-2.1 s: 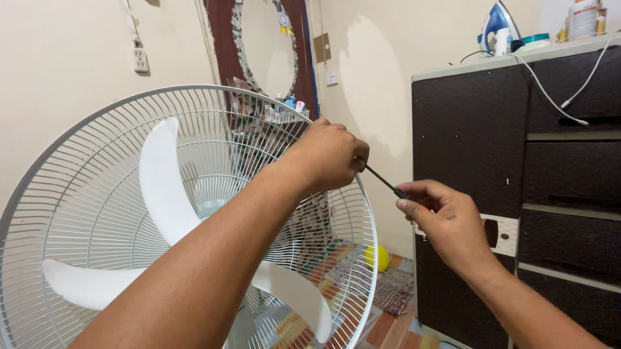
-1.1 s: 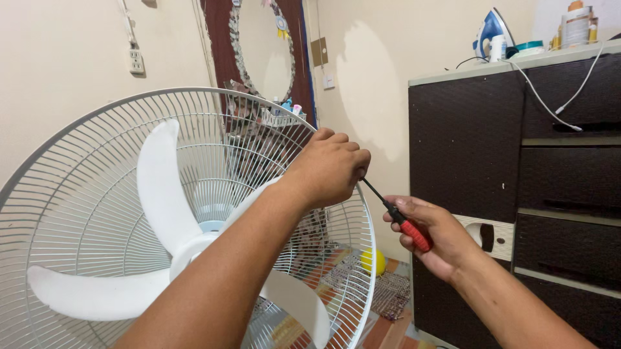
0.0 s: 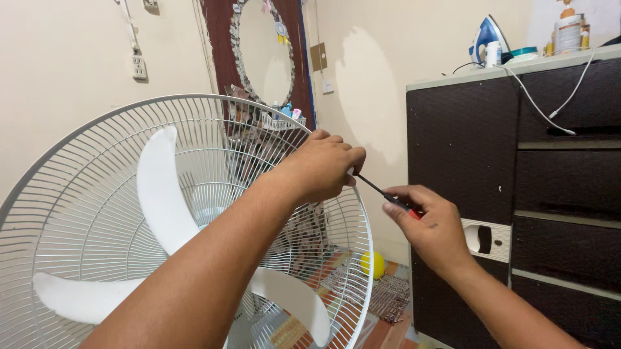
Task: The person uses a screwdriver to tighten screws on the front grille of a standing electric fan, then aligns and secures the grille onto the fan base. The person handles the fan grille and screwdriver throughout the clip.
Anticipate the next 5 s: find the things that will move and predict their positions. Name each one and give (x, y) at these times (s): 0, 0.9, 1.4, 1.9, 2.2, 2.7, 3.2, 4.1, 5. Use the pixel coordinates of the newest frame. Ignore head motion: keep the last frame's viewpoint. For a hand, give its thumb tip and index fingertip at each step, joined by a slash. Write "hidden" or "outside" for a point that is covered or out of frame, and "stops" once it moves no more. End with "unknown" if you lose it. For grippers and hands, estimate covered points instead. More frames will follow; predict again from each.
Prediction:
red and black screwdriver: (393, 200) (396, 206) (391, 203) (393, 199) (388, 199) (385, 195) (374, 199) (369, 185) (387, 191)
left hand: (351, 184)/(349, 174) (358, 181)/(355, 176) (354, 177)/(356, 170) (356, 180)/(356, 176) (353, 174)/(348, 170) (356, 167)/(345, 155) (350, 167)/(348, 165) (349, 170)/(348, 169) (342, 168)/(344, 169)
right hand: (388, 208)/(385, 197) (396, 206)/(391, 201) (394, 205)/(384, 208) (397, 207)/(394, 206) (393, 210)/(388, 201) (389, 207)/(380, 192) (367, 205)/(358, 173) (375, 193)/(366, 180) (381, 197)/(387, 171)

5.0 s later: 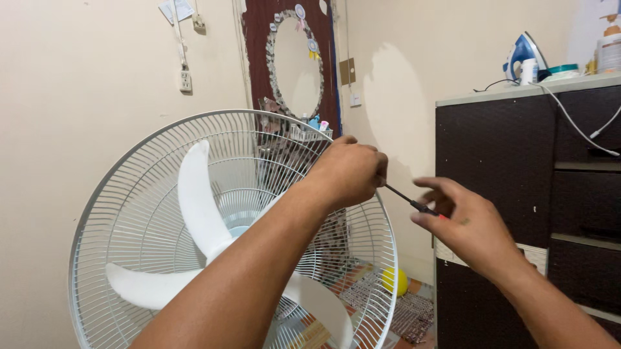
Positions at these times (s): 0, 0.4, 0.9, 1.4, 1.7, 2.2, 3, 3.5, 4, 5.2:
red and black screwdriver: (420, 207) (436, 204) (429, 209) (437, 218) (443, 217) (431, 217) (427, 217) (427, 216) (431, 225) (422, 209)
left hand: (376, 181)/(378, 182) (372, 183)/(374, 164) (371, 173)/(365, 166) (379, 179)/(376, 174) (386, 180)/(391, 161) (377, 181)/(370, 180) (384, 181)/(379, 182) (384, 181)/(381, 181) stops
right hand: (415, 212)/(420, 186) (448, 211)/(443, 206) (444, 219)/(437, 215) (464, 209)/(444, 232) (444, 226)/(447, 224) (445, 213)/(435, 231) (435, 224)/(432, 236) (437, 220)/(432, 216) (431, 215)/(420, 231) (426, 214)/(414, 207)

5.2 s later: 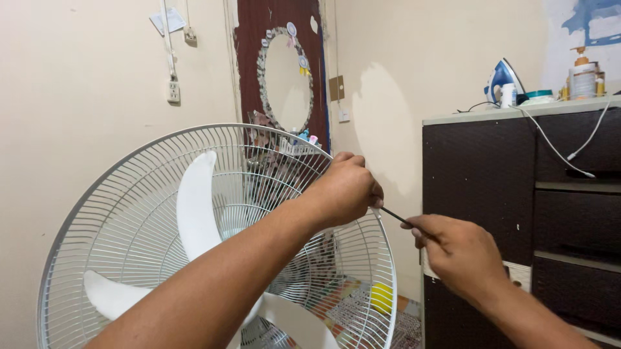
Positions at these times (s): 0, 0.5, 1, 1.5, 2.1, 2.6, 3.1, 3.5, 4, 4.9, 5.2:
red and black screwdriver: (412, 227) (409, 237) (398, 220) (416, 239) (423, 240) (411, 223) (406, 234) (415, 229) (411, 234) (414, 230) (406, 229)
left hand: (373, 201)/(375, 203) (370, 198)/(373, 200) (366, 199)/(373, 205) (365, 198)/(373, 201) (373, 200)/(372, 203) (360, 187)/(345, 190) (356, 188)/(355, 192) (366, 195)/(362, 199) (361, 193)/(366, 197) (363, 197)/(350, 196) (359, 198)/(356, 196)
right hand: (417, 233)/(404, 225) (404, 225)/(395, 239) (398, 223)/(401, 224) (395, 217)/(390, 225) (402, 228)/(388, 219) (419, 236)/(417, 228) (422, 234)/(407, 249) (425, 236)/(417, 232) (419, 241)/(410, 246) (416, 237)/(414, 227) (413, 237)/(403, 240)

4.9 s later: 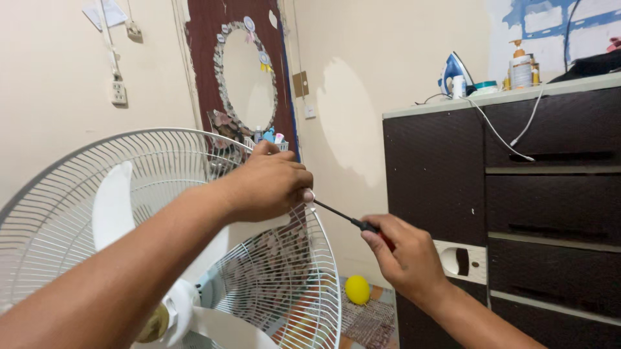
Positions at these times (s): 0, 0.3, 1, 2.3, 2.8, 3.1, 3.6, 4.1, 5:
red and black screwdriver: (363, 226) (356, 226) (364, 224) (360, 224) (354, 216) (349, 217) (359, 231) (353, 227) (357, 222)
left hand: (309, 196)/(298, 195) (307, 197)/(304, 195) (313, 199)/(310, 197) (303, 182)/(301, 176) (312, 207)/(311, 196) (314, 199)/(315, 193) (313, 202)/(321, 200) (314, 204)/(322, 199) (312, 197)/(313, 196)
right hand: (364, 233)/(363, 223) (362, 232)/(355, 236) (362, 231)/(366, 225) (359, 232)/(352, 224) (359, 224)/(356, 214) (358, 220)/(350, 219) (360, 226)/(353, 239) (355, 229)/(345, 238) (352, 228)/(344, 210)

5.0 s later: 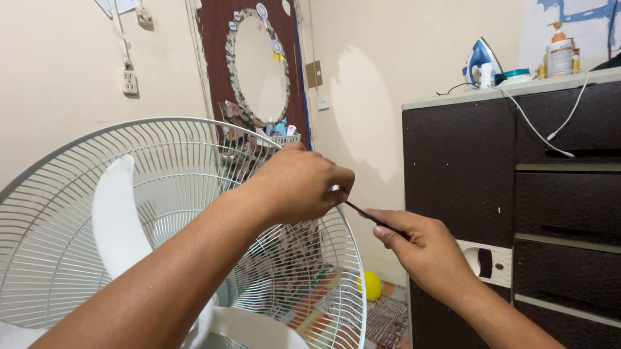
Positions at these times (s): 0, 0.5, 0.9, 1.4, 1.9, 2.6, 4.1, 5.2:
red and black screwdriver: (382, 225) (383, 224) (381, 236) (375, 224) (381, 238) (365, 216) (397, 222) (390, 228)
left hand: (334, 198)/(335, 197) (335, 196)/(321, 188) (340, 193)/(324, 193) (343, 194)/(331, 194) (336, 191)/(331, 195) (337, 191)/(333, 190) (323, 189)/(325, 184) (321, 187)/(326, 184)
right hand: (377, 232)/(367, 212) (375, 231)/(372, 212) (378, 227)/(358, 231) (374, 227)/(371, 221) (373, 224)/(366, 237) (369, 218)/(360, 222) (396, 231)/(400, 224) (394, 218)/(380, 236)

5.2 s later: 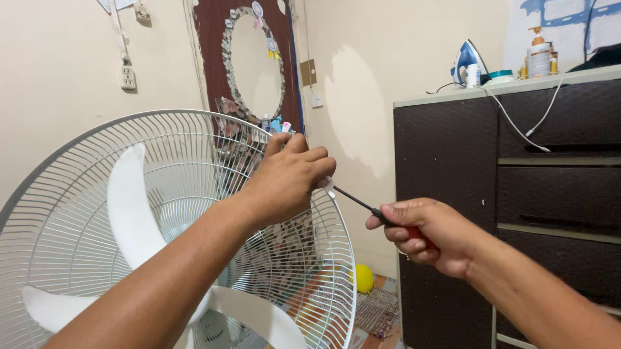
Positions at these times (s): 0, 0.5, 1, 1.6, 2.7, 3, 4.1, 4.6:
red and black screwdriver: (381, 216) (370, 240) (289, 233) outside outside outside outside outside
left hand: (318, 178)/(322, 175) (318, 184)/(322, 166) (256, 212)/(261, 173) outside outside outside outside outside
right hand: (385, 207)/(372, 224) (356, 250)/(359, 227) (284, 241)/(280, 211) outside outside outside outside outside

